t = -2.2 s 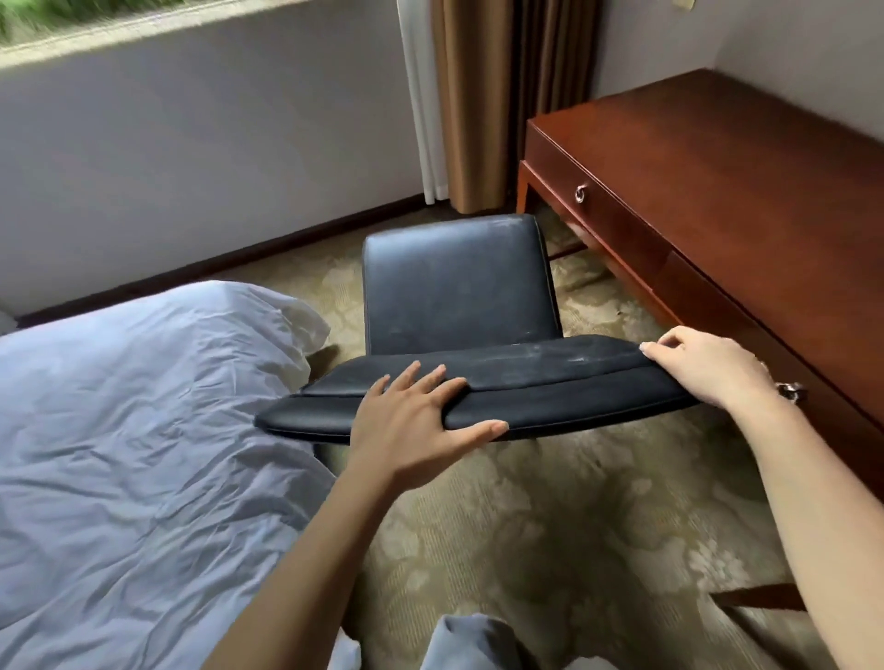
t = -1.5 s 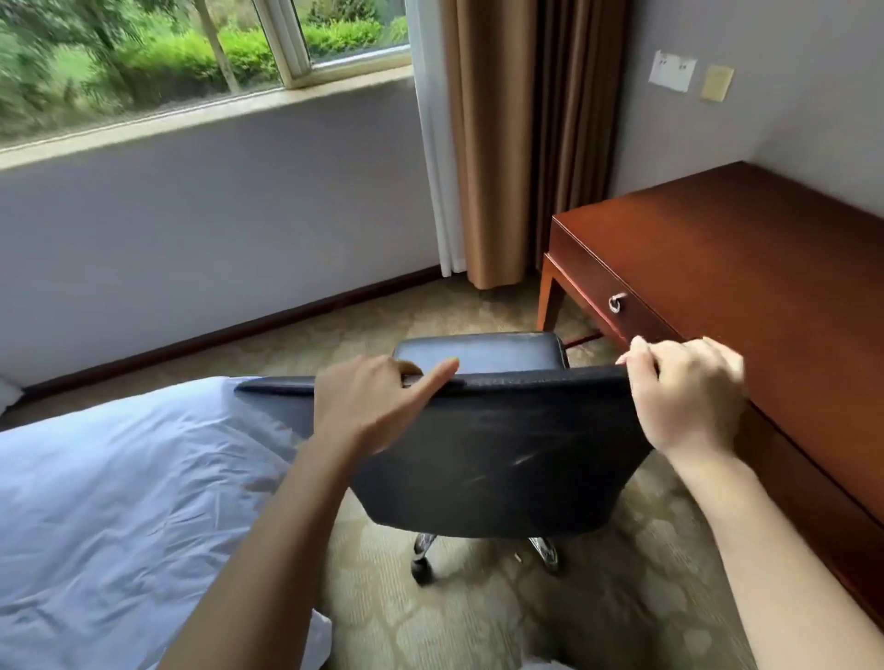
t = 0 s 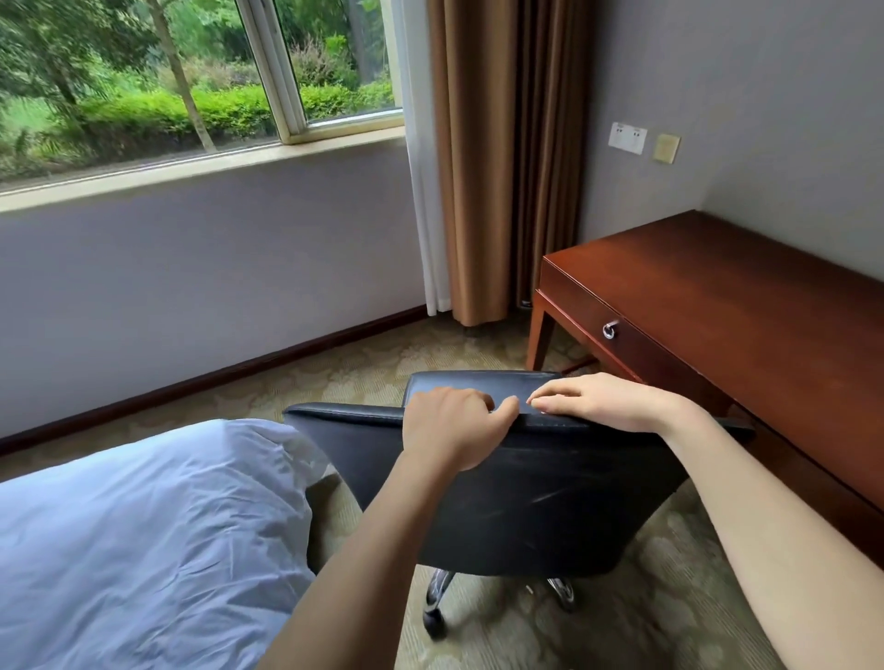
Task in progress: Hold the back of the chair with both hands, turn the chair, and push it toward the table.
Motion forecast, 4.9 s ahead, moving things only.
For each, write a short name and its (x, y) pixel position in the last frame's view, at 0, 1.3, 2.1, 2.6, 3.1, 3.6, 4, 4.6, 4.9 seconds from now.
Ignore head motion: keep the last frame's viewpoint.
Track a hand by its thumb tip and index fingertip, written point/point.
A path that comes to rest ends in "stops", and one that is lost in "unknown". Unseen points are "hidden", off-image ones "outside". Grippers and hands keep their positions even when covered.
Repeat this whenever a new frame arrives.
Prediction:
black leather office chair: (511, 483) (348, 432) (340, 346) (319, 305) (315, 283) (340, 260) (355, 240) (355, 224) (361, 228)
left hand: (503, 392)/(481, 426) (377, 349)/(384, 367) (356, 301)/(376, 310) (342, 289)/(358, 307) (338, 265)/(346, 285) (356, 251)/(376, 267) (361, 239)/(386, 258) (357, 201)/(378, 227) (373, 212)/(379, 225)
right hand: (530, 400)/(520, 401) (343, 385)/(376, 387) (304, 313)/(338, 310) (288, 295)/(314, 301) (300, 275)/(326, 281) (315, 255)/(337, 265) (323, 232)/(355, 235) (352, 222)/(356, 240) (359, 225)/(362, 242)

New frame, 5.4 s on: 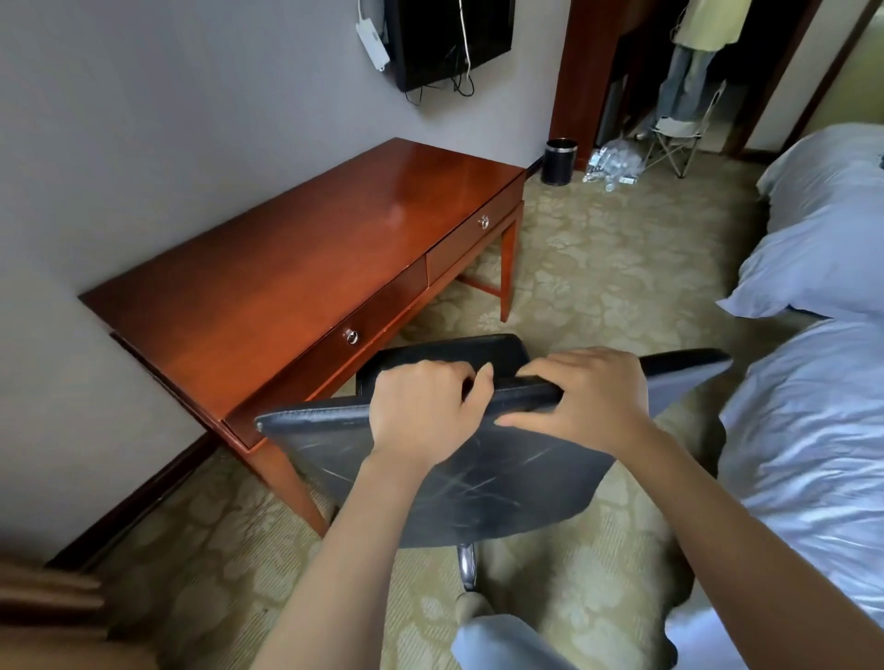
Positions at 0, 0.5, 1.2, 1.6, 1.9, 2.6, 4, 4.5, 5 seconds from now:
black leather office chair: (477, 463) (502, 335) (543, 259) (575, 240) (623, 219) (611, 208) (513, 166) (519, 158) (535, 162)
left hand: (491, 359)/(461, 402) (498, 261)/(480, 299) (591, 212)/(567, 242) (627, 186)/(605, 221) (639, 163)/(610, 207) (593, 174)/(582, 213) (497, 136)/(489, 159) (504, 128)/(493, 159) (499, 135)/(491, 167)
right hand: (493, 418)/(522, 384) (506, 305)/(524, 283) (582, 196)/(580, 218) (608, 173)/(598, 193) (609, 166)/(607, 189) (597, 156)/(599, 183) (506, 116)/(510, 138) (509, 118)/(512, 139) (512, 123)/(517, 139)

